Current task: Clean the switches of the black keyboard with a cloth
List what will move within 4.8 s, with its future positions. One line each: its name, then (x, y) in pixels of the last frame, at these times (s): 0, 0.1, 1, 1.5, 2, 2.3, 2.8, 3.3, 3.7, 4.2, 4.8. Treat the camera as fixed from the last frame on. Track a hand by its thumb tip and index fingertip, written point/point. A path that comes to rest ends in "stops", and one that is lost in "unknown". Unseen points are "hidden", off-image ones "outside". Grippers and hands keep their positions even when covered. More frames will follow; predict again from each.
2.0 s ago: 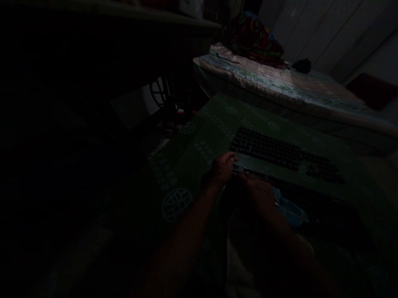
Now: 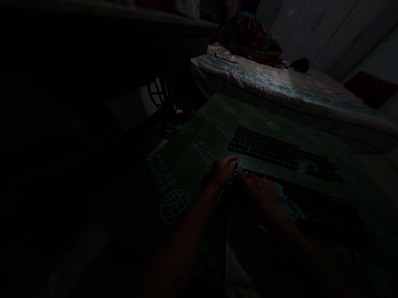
light blue cloth: (289, 205) (287, 205) (292, 205) (298, 210) (295, 211) (300, 217) (305, 221) (315, 232) (317, 231) (324, 236) (322, 247)
left hand: (234, 162)/(239, 158) (234, 162)/(239, 158) (235, 163)/(239, 159) (234, 163)/(238, 159) (235, 170)/(237, 162) (234, 167)/(235, 161) (233, 165)/(232, 159) (239, 175)/(237, 166) (304, 223)/(295, 205) (321, 229)/(312, 224) (322, 237)/(314, 236)
right hand: (244, 184)/(240, 182) (244, 183)/(240, 180) (247, 183)/(246, 181) (254, 194)/(252, 191) (270, 222)/(260, 210) (288, 233)/(273, 220) (307, 235)/(288, 221) (329, 234)/(307, 222) (338, 230)/(312, 217) (332, 238)/(310, 224) (328, 245)/(302, 229)

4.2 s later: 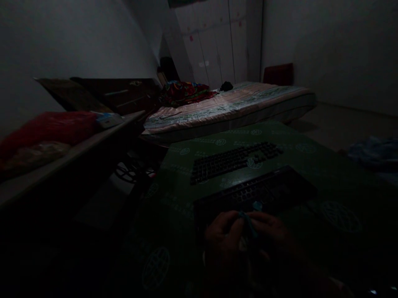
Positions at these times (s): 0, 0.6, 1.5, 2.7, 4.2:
light blue cloth: (250, 222) (252, 231) (250, 241) (246, 241) (242, 249)
left hand: (242, 219)/(243, 217) (241, 225)/(246, 226) (242, 241)/(248, 239) (237, 248)/(242, 242) (235, 251)/(232, 244)
right hand: (251, 221)/(244, 217) (253, 227)/(243, 225) (249, 241)/(238, 235) (244, 258)/(235, 245) (247, 259)/(242, 273)

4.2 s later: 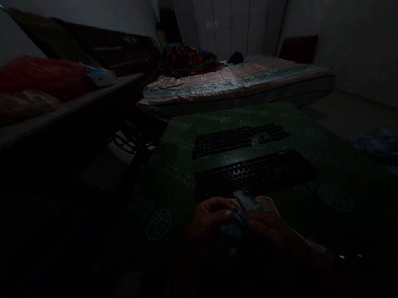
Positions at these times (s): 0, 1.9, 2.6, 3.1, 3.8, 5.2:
light blue cloth: (239, 214) (235, 205) (240, 205) (242, 206) (232, 211) (244, 237)
left hand: (234, 214)/(230, 209) (229, 213)/(230, 207) (228, 216)/(227, 207) (225, 206)/(220, 204) (222, 203)/(221, 203) (222, 246)/(228, 243)
right hand: (244, 222)/(237, 232) (234, 213)/(227, 203) (230, 217)/(222, 207) (222, 220)/(213, 206) (252, 222)/(239, 215) (263, 190)/(255, 188)

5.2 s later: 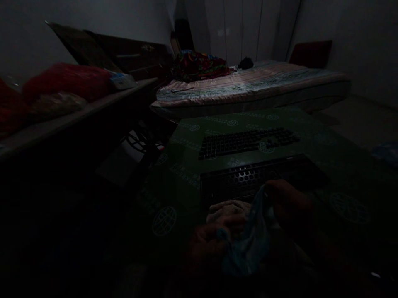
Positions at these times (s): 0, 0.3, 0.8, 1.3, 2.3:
light blue cloth: (249, 238) (251, 227) (250, 218) (217, 207) (226, 216)
left hand: (227, 244)/(232, 243) (231, 251)/(237, 248) (234, 238)/(238, 231) (244, 235)/(244, 228) (229, 215)/(231, 205)
right hand: (269, 193)/(262, 191) (264, 179)/(257, 177) (267, 181)/(260, 179) (229, 208)/(220, 214) (234, 222)/(225, 208)

